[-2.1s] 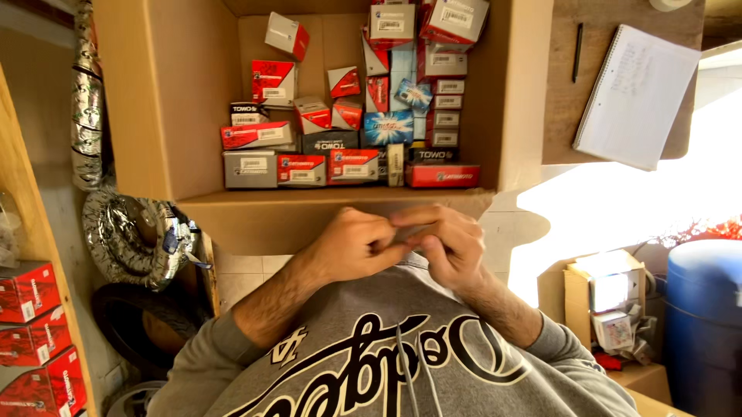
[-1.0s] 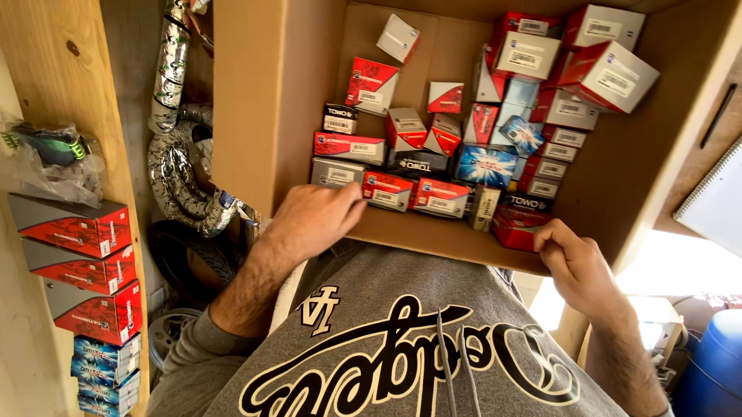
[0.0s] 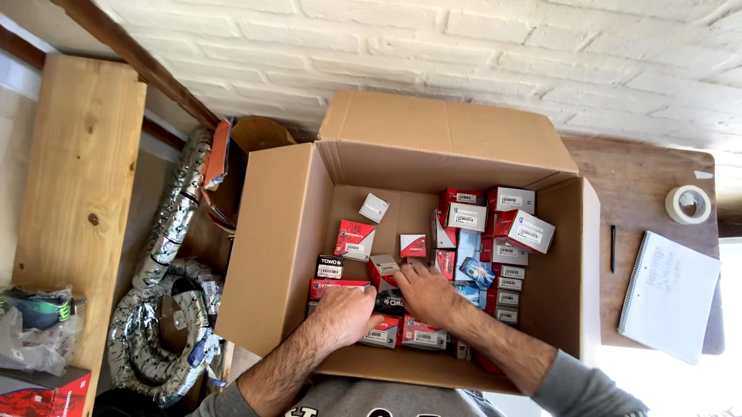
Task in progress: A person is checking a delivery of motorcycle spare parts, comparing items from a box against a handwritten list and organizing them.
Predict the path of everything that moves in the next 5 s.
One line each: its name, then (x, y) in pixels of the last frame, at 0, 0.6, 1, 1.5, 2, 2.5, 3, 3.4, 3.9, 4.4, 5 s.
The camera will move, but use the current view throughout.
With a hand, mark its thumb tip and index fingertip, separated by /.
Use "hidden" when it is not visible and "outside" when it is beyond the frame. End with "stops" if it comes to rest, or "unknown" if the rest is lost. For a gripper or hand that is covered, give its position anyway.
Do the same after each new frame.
small red and grey Catimoto box: (384, 271) (388, 265) (391, 285) (369, 263) (357, 254) (371, 265) (375, 267) (371, 263) (359, 274) (326, 308) (280, 310)
small red and grey Catimoto box: hidden hidden hidden (412, 267) (418, 238) (410, 252) (411, 279) (415, 262) (397, 288) (370, 321) (326, 316)
left hand: (381, 317)/(367, 301) (388, 291)/(376, 281) (386, 273)/(379, 258) (353, 248)/(364, 246) (337, 245)/(344, 242) (357, 252)/(360, 245) (360, 253)/(364, 246) (354, 249)/(359, 242) (386, 295)/(363, 258) (357, 342)/(341, 289) (314, 336)/(295, 288)
right hand: (404, 299)/(397, 277) (394, 291)/(388, 259) (387, 332)/(388, 256) (407, 285)/(404, 264) (421, 263)/(422, 230) (434, 245)/(403, 232) (408, 267)/(401, 248) (430, 252)/(415, 230) (401, 280)/(395, 261) (402, 335)/(405, 299) (418, 350)/(426, 352)

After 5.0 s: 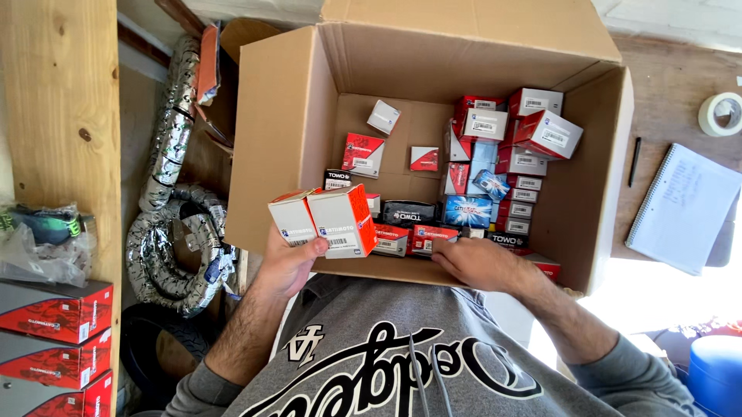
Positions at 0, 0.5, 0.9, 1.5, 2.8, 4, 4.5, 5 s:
small red and grey Catimoto box: (294, 219) (266, 201) (266, 201) (288, 206) (609, 355) (605, 203) stops
small red and grey Catimoto box: (342, 222) (315, 193) (314, 193) (339, 202) (628, 375) (616, 205) (623, 202) (626, 204)
long red and grey box: hidden (365, 205) (367, 196) hidden (348, 200) stops
left hand: (330, 243)/(308, 197) (300, 216)/(287, 186) (301, 216)/(288, 189) (322, 223)/(297, 185) (611, 380)/(590, 315) (672, 275)/(630, 240) (628, 306)/(608, 287) (495, 331)/(487, 313)
right hand: (434, 259)/(440, 262) (374, 222)/(379, 202) (390, 221)/(392, 200) (380, 218)/(379, 189) (613, 405)/(660, 360) (606, 228)/(623, 186) (607, 215)/(631, 177) (535, 301)/(536, 300)

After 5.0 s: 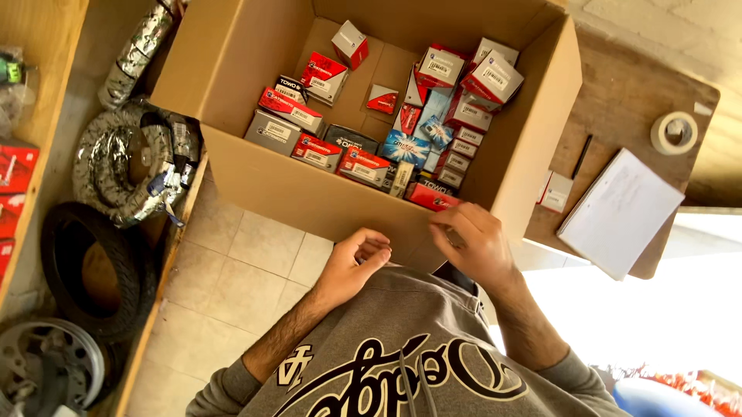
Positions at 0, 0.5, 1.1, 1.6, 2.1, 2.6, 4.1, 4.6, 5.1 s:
tall red and grey parts box: (492, 78) (492, 78) (486, 68) (402, 124) (379, 94) (392, 59) stops
small white barcode box: hidden hidden hidden (488, 90) (488, 90) (488, 90) (435, 56) (365, 92) (365, 111)
small white barcode box: hidden hidden hidden hidden hidden hidden (425, 91) (359, 113) (360, 132)
left hand: (388, 256)/(388, 241) (370, 198)/(366, 197) (377, 161)/(349, 155) (392, 138)/(412, 100) (369, 110)/(378, 81) (404, 93)/(413, 70) (421, 95)/(437, 44) (349, 123)/(365, 93) (368, 123)/(361, 111)
right hand: (429, 225)/(427, 221) (419, 192)/(419, 187) (473, 114)/(506, 61) (400, 148)/(412, 114) (404, 168)/(408, 142) (398, 168)/(404, 144) (423, 93)/(432, 78) (403, 166)/(417, 141) (398, 166)/(413, 157)

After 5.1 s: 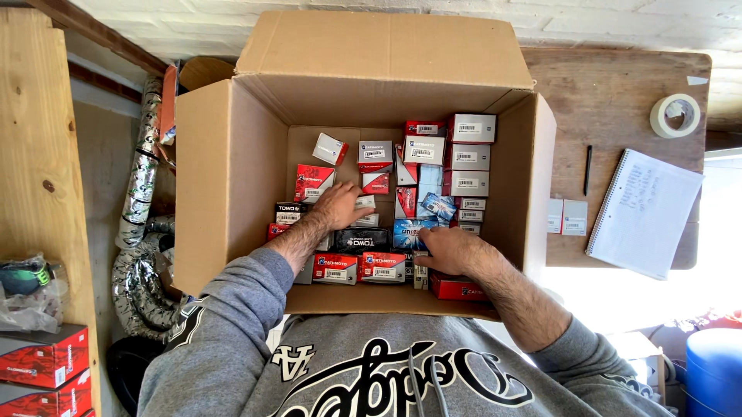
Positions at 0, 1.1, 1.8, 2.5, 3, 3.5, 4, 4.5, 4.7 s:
flat grey and red Catimoto box: (406, 202) (406, 202) (407, 201) (407, 199) (390, 199) (400, 207) (402, 211) (403, 211) (408, 202)
left hand: (370, 211)/(359, 196) (400, 204)/(401, 181) (412, 207)/(399, 187) (417, 209)/(395, 191) (402, 199)/(380, 179) (397, 187)/(390, 186) (404, 240)/(393, 176) (407, 233)/(389, 187) (405, 219)/(387, 168)
right hand: (415, 261)/(425, 240) (416, 258)/(426, 242) (415, 256)/(424, 238) (414, 260)/(404, 232) (415, 255)/(404, 225) (395, 230)/(398, 181) (413, 210)/(412, 183) (401, 226)/(409, 186) (408, 217)/(424, 191)

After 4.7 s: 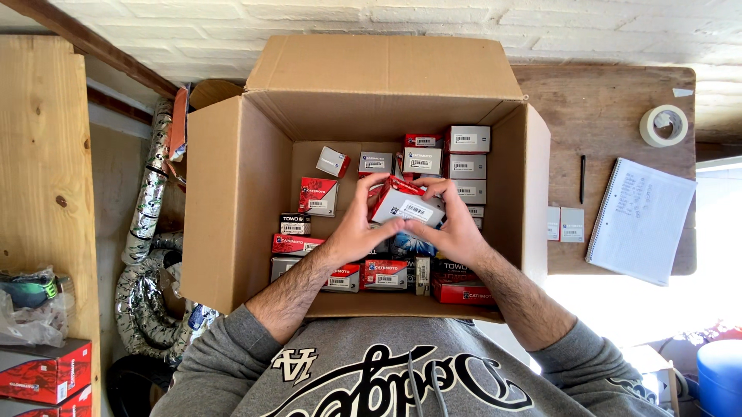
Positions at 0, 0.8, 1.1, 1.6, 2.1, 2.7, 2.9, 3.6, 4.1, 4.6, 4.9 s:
flat grey and red Catimoto box: (407, 206) (393, 219) (337, 220) (352, 224) (354, 217) (362, 239) (373, 242) (377, 246) (389, 287) (517, 355) (565, 358)
flat grey and red Catimoto box: (401, 175) (401, 175) (401, 175) (402, 170) (403, 177) (414, 203) (409, 192) (387, 211) (412, 252) (555, 324) (609, 331)
left hand: (405, 225)/(388, 178) (372, 220)/(373, 179) (320, 206)/(325, 190) (337, 208)/(337, 194) (340, 204)/(336, 188) (359, 232)/(355, 196) (364, 234)/(359, 200) (365, 229)/(363, 214) (375, 252)/(383, 246) (511, 322)/(511, 314) (571, 352)/(551, 313)
right hand: (408, 223)/(423, 198) (465, 193)/(427, 178) (413, 238)/(411, 223) (384, 207)/(392, 181) (392, 202)/(399, 187) (433, 204)/(439, 178) (431, 198)/(427, 175) (396, 240)/(407, 191) (415, 283)/(432, 233) (546, 346)/(561, 293) (598, 353)/(608, 302)

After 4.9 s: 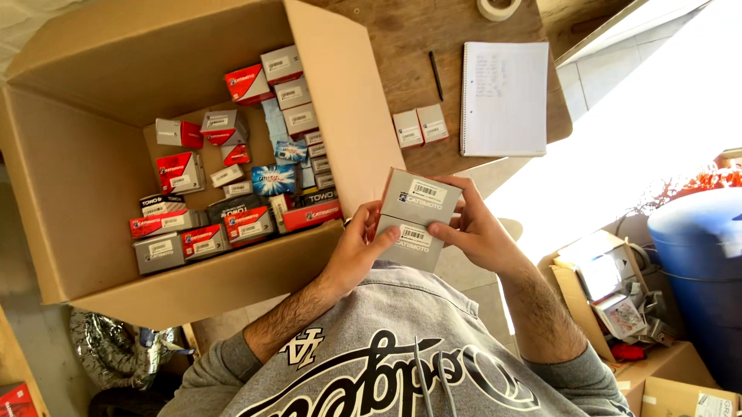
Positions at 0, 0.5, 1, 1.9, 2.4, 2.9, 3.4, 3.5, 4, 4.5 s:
flat grey and red Catimoto box: (409, 243) (443, 186) (449, 106) (421, 102) stops
flat grey and red Catimoto box: (420, 199) (459, 139) (453, 62) (409, 77) (409, 74) (409, 74) hidden hidden hidden hidden
black pen: (436, 75) (436, 75) (436, 75) (442, 79) (445, 81) (521, 86) (522, 93) (512, 92) (503, 104) (503, 107)
left hand: (399, 233)/(389, 205) (429, 196)/(418, 173) (444, 143)/(416, 136) (454, 149)/(443, 143) (458, 172)/(450, 165) (492, 171)/(483, 175) (495, 167)/(489, 126) (491, 171)/(490, 126) (486, 176)/(488, 130) (488, 178)/(489, 132)
right hand: (432, 226)/(435, 176) (465, 167)/(472, 125) (461, 89)/(455, 58) (426, 94)/(421, 68) (445, 103)/(450, 106) (506, 108)/(507, 104) (499, 107)/(507, 98) (489, 104)/(498, 95) (482, 106)/(492, 103) (482, 108)/(492, 105)

